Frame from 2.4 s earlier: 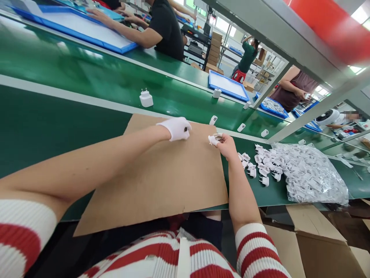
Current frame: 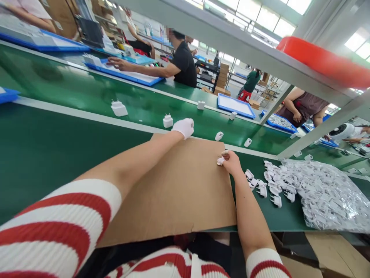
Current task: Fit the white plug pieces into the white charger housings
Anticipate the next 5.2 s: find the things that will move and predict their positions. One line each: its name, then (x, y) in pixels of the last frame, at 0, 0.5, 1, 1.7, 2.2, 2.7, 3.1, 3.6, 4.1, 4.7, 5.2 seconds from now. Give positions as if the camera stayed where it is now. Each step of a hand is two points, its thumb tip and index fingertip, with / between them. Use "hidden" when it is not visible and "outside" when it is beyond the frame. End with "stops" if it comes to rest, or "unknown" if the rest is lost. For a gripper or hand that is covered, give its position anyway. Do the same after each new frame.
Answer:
white charger housing: (191, 126) (204, 159) (200, 158) (175, 124) (161, 120) stops
white charger housing: (219, 136) (219, 136) (219, 136) (219, 136) (219, 136) (204, 150) (203, 158) (199, 157) (201, 159) (204, 156) (197, 128)
white two-pin plug piece: (221, 161) (217, 157) (202, 157) (175, 119) (161, 115) stops
white two-pin plug piece: hidden hidden hidden hidden (232, 154) (220, 153) (213, 161) (206, 157) (205, 158) (208, 155) (199, 123)
left hand: (192, 130)/(193, 128) (207, 166)/(208, 158) (210, 163)/(209, 159) (183, 126)/(180, 128) (192, 128)/(190, 116) (201, 153)/(200, 151) (206, 163)/(206, 158) (208, 163)/(204, 161) (208, 162)/(206, 161) (209, 158)/(204, 158) (201, 130)/(197, 123)
right hand: (220, 161)/(220, 154) (213, 152)/(217, 150) (212, 160)/(206, 160) (245, 178)/(248, 169) (228, 154)/(231, 152) (217, 154)/(218, 147) (213, 162)/(211, 161) (211, 158)/(204, 155) (212, 161)/(203, 160) (211, 158)/(209, 148) (237, 166)/(231, 161)

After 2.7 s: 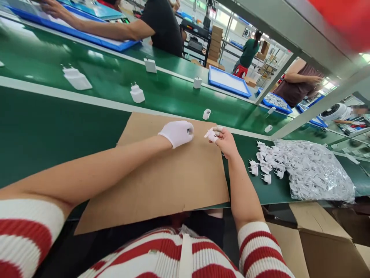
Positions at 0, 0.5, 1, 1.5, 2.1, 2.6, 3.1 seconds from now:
white charger housing: (190, 130) (189, 141) (186, 139) (189, 142) (193, 139) (185, 108) (177, 107)
white charger housing: (206, 114) (206, 114) (206, 114) (206, 114) (206, 114) (206, 114) (151, 96)
white two-pin plug piece: (211, 135) (204, 144) (196, 139) (196, 141) (199, 138) (187, 102) (178, 101)
white two-pin plug piece: hidden hidden (226, 152) (226, 152) (226, 152) (226, 149) (220, 137)
left hand: (190, 136)/(190, 133) (197, 147)/(197, 142) (199, 146)/(195, 144) (198, 145)/(197, 144) (200, 141)/(195, 141) (190, 110)/(185, 102) (164, 101)/(155, 99)
right hand: (208, 136)/(210, 129) (204, 145)/(202, 144) (201, 141)/(194, 137) (203, 144)/(193, 143) (201, 141)/(199, 130) (230, 149)/(224, 144) (217, 138)/(217, 136)

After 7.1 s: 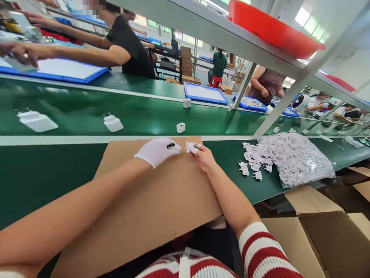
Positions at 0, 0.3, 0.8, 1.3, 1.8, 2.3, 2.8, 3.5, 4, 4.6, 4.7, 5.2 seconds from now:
white charger housing: hidden (171, 156) (158, 156) (160, 157) (168, 143) (147, 124) (61, 129) stops
white charger housing: (181, 127) (181, 127) (181, 127) (181, 127) (181, 127) (172, 130) (160, 133) (179, 157) (175, 157) (165, 157) (165, 157) (161, 158)
white two-pin plug piece: (191, 148) (168, 148) (148, 155) (154, 156) (169, 138) (146, 119) (51, 123) stops
white two-pin plug piece: hidden hidden hidden hidden hidden (228, 151) (211, 146) (202, 153) (204, 152) (191, 153) stops
right hand: (187, 147)/(190, 146) (187, 148)/(191, 145) (189, 157)/(182, 153) (194, 158)/(184, 156) (212, 145)/(214, 138) (226, 153)/(226, 150) (205, 141)/(207, 144) (197, 154)/(198, 149) (197, 154)/(195, 146) (190, 155)/(181, 152) (191, 155)/(181, 152) (194, 157)/(183, 155)

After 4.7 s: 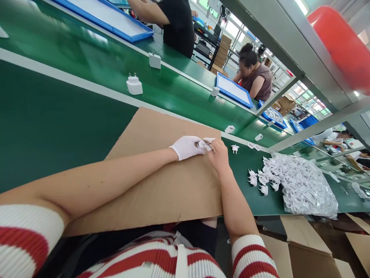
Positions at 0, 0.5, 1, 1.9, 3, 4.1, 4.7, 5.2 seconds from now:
white charger housing: (200, 144) (202, 145) (216, 150) (52, 43) stops
white charger housing: (230, 129) (230, 129) (230, 129) hidden (215, 150) (203, 137) (186, 103) (180, 100)
white charger housing: (258, 137) (258, 137) (258, 137) (258, 137) (258, 137) (258, 137) (258, 137) (231, 122)
white two-pin plug piece: (206, 145) (206, 145) (215, 148) hidden hidden hidden hidden hidden
white two-pin plug piece: (235, 148) (235, 148) (235, 148) (219, 145) (213, 146) (204, 132) (189, 99) (183, 93)
left hand: (206, 152)/(201, 150) (206, 151)/(200, 150) (205, 151)/(199, 149) (212, 117)/(204, 114) (207, 150)/(201, 149) (200, 135)/(197, 133) (192, 108)/(188, 110) (205, 124)/(207, 114)
right hand: (209, 148)/(202, 142) (211, 151)/(202, 145) (207, 149)/(202, 143) (214, 146)/(216, 139) (211, 146)/(205, 141) (251, 138)/(257, 137) (232, 154)/(233, 155) (228, 156)/(224, 156)

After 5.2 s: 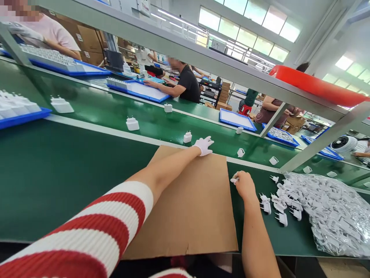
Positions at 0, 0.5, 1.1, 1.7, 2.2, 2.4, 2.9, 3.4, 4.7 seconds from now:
white charger housing: (209, 143) (204, 141) (211, 176) (208, 176) (210, 177) (197, 146) (187, 140) stops
white charger housing: (240, 152) (240, 152) (240, 152) (240, 152) (240, 152) (240, 152) (234, 158) (227, 165) (226, 182)
white two-pin plug piece: (234, 180) (234, 181) (224, 179) (210, 176) (212, 175) (198, 142) (188, 136) stops
white two-pin plug piece: hidden hidden (244, 180) (244, 180) (244, 180) (241, 179) (233, 174) (227, 171) (213, 175)
left hand: (212, 152)/(213, 143) (207, 145)/(206, 141) (211, 180)/(211, 176) (217, 180)/(211, 179) (214, 177)/(210, 176) (203, 149)/(200, 150) (210, 144)/(203, 132) (210, 163)/(213, 159) (210, 179)/(206, 176)
right hand: (236, 180)/(233, 181) (233, 182)/(227, 175) (217, 175)/(220, 171) (218, 177)/(212, 176) (220, 173)/(219, 167) (236, 176)/(238, 170) (231, 175)/(229, 169) (223, 168)/(225, 167) (215, 177)/(209, 175)

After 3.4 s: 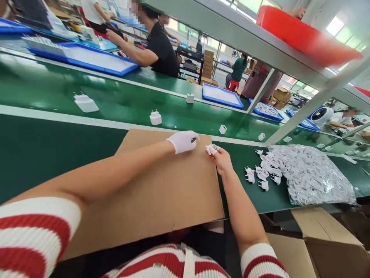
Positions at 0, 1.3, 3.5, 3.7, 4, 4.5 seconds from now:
white charger housing: (194, 140) (190, 157) (197, 156) (192, 154) (175, 137) hidden
white two-pin plug piece: (211, 150) (196, 155) (198, 154) (196, 152) (183, 136) hidden
left hand: (194, 143)/(198, 140) (195, 160)/(191, 158) (197, 157)/(189, 159) (197, 157)/(190, 158) (185, 142)/(182, 143) unknown
right hand: (207, 147)/(209, 146) (199, 158)/(194, 156) (265, 162)/(267, 160) (258, 152)/(259, 149) (249, 153)/(248, 150) (231, 151)/(228, 146)

